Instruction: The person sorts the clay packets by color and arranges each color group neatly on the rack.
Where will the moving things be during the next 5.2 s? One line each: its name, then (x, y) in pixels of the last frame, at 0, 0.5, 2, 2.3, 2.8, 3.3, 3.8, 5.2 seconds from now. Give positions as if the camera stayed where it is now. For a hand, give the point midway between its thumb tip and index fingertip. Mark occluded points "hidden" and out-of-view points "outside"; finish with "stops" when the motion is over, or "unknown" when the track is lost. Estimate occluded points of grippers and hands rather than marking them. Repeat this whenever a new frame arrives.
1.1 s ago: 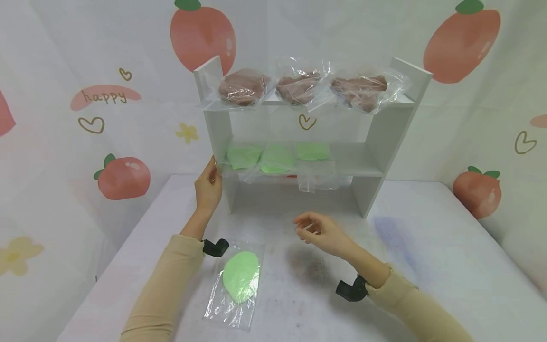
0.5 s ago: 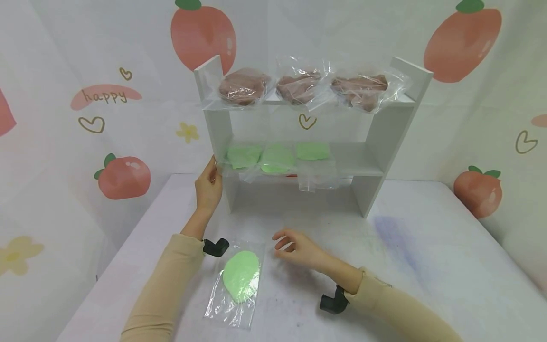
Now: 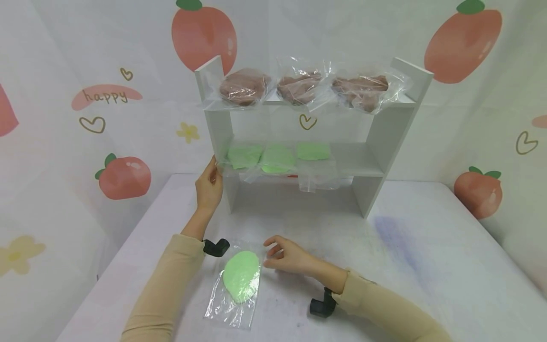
green clay packet in clear bag: (241, 276) (241, 276) (245, 274) (252, 270) (264, 259) (275, 246) (286, 234) (340, 185)
right hand: (261, 258) (253, 258) (250, 262) (256, 261) (268, 249) (280, 237) (293, 225) (356, 180)

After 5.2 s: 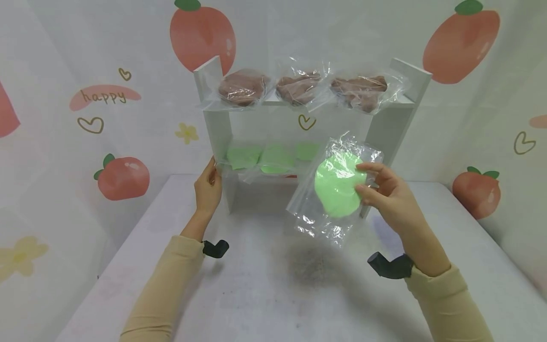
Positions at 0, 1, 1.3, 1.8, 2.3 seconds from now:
green clay packet in clear bag: (339, 185) (361, 162) (357, 159) (346, 161) (346, 159)
right hand: (355, 180) (376, 155) (369, 153) (362, 150) (357, 153)

